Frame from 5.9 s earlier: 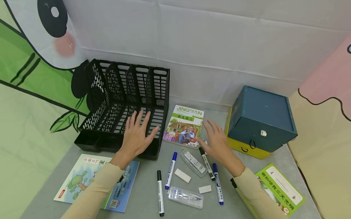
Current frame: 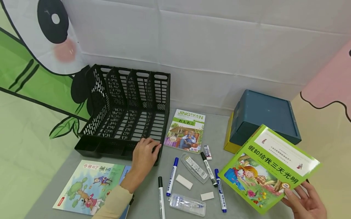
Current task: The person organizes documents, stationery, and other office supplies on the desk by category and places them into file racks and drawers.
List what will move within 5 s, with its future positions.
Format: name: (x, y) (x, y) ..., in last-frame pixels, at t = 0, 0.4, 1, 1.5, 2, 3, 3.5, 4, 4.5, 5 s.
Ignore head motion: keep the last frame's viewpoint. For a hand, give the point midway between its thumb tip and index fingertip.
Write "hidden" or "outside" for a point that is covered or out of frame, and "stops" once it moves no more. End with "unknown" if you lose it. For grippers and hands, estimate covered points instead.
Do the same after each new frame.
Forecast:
green illustrated book: (269, 169) (249, 153) (223, 140) (205, 133) (193, 132) (184, 121) (166, 109) (151, 103) (144, 102) (148, 103)
left hand: (156, 144) (156, 145) (156, 145) (160, 136) (169, 132) (160, 124) (146, 115) (134, 111) (130, 111) (136, 109)

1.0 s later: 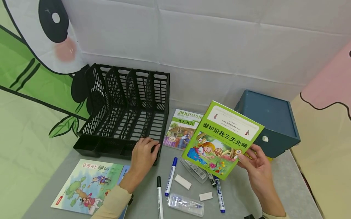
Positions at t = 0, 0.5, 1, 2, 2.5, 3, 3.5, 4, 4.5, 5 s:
green illustrated book: (222, 140) (203, 133) (192, 132) (183, 121) (164, 108) (150, 103) (142, 102) (147, 103) (154, 102) (154, 104)
left hand: (155, 144) (159, 136) (168, 131) (159, 124) (145, 115) (133, 111) (129, 110) (135, 109) (141, 107) (141, 109)
right hand: (236, 148) (217, 140) (206, 136) (197, 121) (187, 121) (171, 129) (161, 135) (156, 136) stops

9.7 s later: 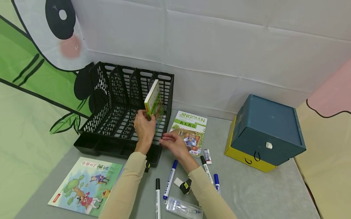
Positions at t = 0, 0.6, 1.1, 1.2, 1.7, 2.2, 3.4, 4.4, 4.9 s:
white and green JINGDIAN book: (188, 132) (188, 132) (188, 132) (188, 132) (188, 132) (188, 132) (186, 133) (188, 129) (193, 126)
left hand: (146, 113) (147, 115) (145, 121) (146, 123) (155, 138) (156, 144) stops
right hand: (157, 137) (158, 138) (168, 135) (171, 134) (188, 132) (199, 134) (197, 134) (200, 127) (207, 126)

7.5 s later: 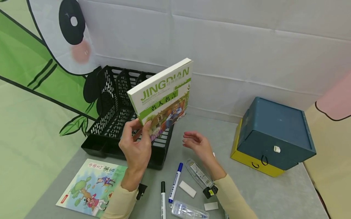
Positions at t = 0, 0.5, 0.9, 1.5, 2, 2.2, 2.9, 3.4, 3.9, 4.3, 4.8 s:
white and green JINGDIAN book: (163, 102) (147, 97) (149, 101) (160, 102) (162, 104) (161, 105) (160, 109) stops
left hand: (143, 122) (136, 118) (139, 117) (150, 112) (153, 115) (153, 117) (151, 120) (152, 117) (153, 121) (152, 121) (151, 120)
right hand: (180, 137) (167, 141) (164, 139) stops

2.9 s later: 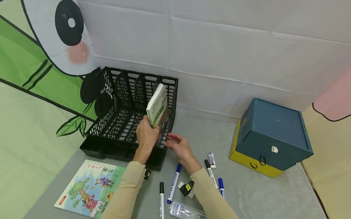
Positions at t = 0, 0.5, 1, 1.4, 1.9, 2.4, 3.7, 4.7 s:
left hand: (150, 121) (150, 117) (152, 121) (150, 122) (149, 121) (150, 122) (132, 141) (94, 174)

